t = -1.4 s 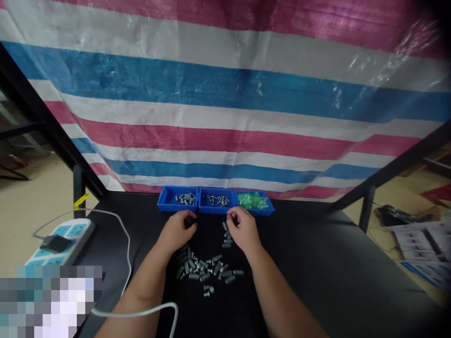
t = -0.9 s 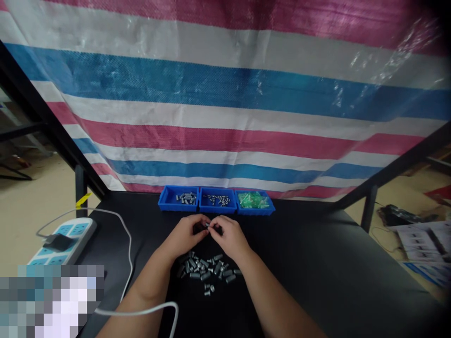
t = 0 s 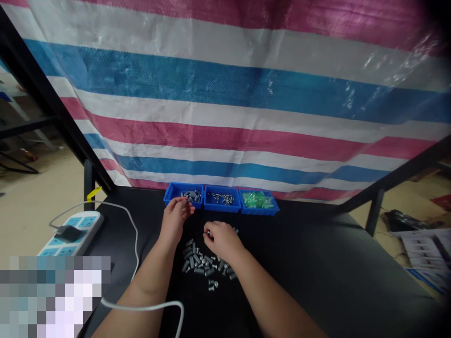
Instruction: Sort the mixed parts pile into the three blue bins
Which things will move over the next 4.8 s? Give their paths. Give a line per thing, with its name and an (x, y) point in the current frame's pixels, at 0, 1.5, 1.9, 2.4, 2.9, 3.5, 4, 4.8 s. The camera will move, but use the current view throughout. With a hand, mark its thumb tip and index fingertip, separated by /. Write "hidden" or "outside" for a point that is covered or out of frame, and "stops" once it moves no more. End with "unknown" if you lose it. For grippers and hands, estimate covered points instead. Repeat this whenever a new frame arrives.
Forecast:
gray metal sleeve: hidden hidden hidden hidden hidden (202, 229) (202, 229) (196, 217)
left hand: (187, 200)/(186, 199) (207, 219)/(216, 214) (209, 222)/(216, 218) (192, 245)/(195, 236) (204, 227)/(203, 222) (195, 203)/(189, 199) (203, 219)/(204, 215) (197, 218)/(198, 215)
right hand: (207, 234)/(205, 235) (196, 249)/(200, 251) (207, 244)/(208, 246) (209, 247)/(207, 243) (215, 213)/(217, 215) (221, 211)/(220, 201) (236, 210)/(233, 210) (181, 302)/(183, 285)

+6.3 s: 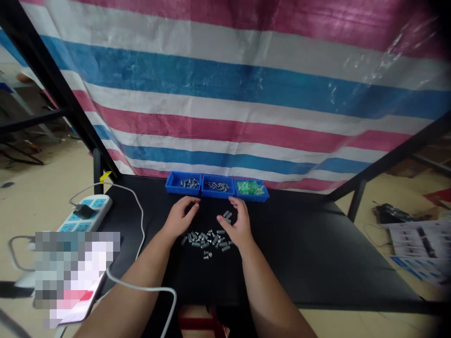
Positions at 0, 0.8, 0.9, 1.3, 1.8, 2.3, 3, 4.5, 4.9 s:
pile of gray sleeves and screws: (207, 239) (205, 245) (204, 242) (202, 226) (199, 217) (195, 213) (207, 197) stops
left hand: (198, 204)/(200, 201) (201, 248)/(186, 225) (204, 241)/(188, 220) (202, 222)/(191, 205) (202, 215)/(195, 201) (192, 215)/(194, 201) (193, 201)/(196, 200) (192, 188)/(190, 179) (191, 202)/(194, 198)
right hand: (221, 214)/(229, 198) (204, 247)/(231, 223) (204, 241)/(229, 218) (202, 221)/(223, 205) (201, 215)/(208, 202) (199, 210)/(197, 206) (205, 205)/(202, 205) (215, 194)/(212, 193) (209, 207)/(208, 207)

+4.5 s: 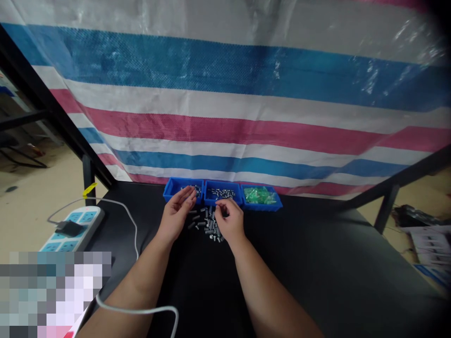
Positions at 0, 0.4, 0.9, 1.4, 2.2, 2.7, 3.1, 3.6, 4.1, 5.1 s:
left hand: (192, 200)/(190, 188) (192, 214)/(195, 208) (191, 212)/(193, 213) (193, 212)/(192, 214) (192, 199)/(188, 188) (199, 217)/(209, 211) (198, 215)/(201, 214) (196, 202)/(192, 201) (189, 198)/(187, 188) (195, 214)/(198, 211)
right hand: (220, 207)/(216, 205) (212, 220)/(212, 220) (211, 219)/(211, 222) (213, 221)/(212, 224) (224, 199)/(225, 191) (212, 216)/(209, 214) (212, 217)/(210, 217) (219, 207)/(216, 207) (221, 205)/(216, 200) (215, 215)/(214, 215)

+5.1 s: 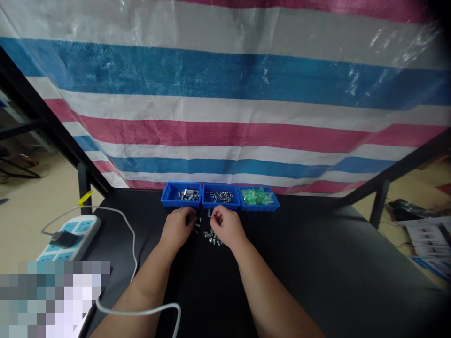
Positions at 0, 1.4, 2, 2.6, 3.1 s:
small silver screw: hidden hidden (209, 246) (203, 248) (196, 233)
left hand: (194, 217)/(197, 215) (190, 211)/(188, 210) (186, 201)/(185, 191) (194, 206)/(186, 211) (195, 209)/(190, 210)
right hand: (214, 218)/(213, 218) (221, 210)/(219, 210) (221, 206)/(221, 198) (198, 256)/(204, 248) (197, 238)/(196, 239)

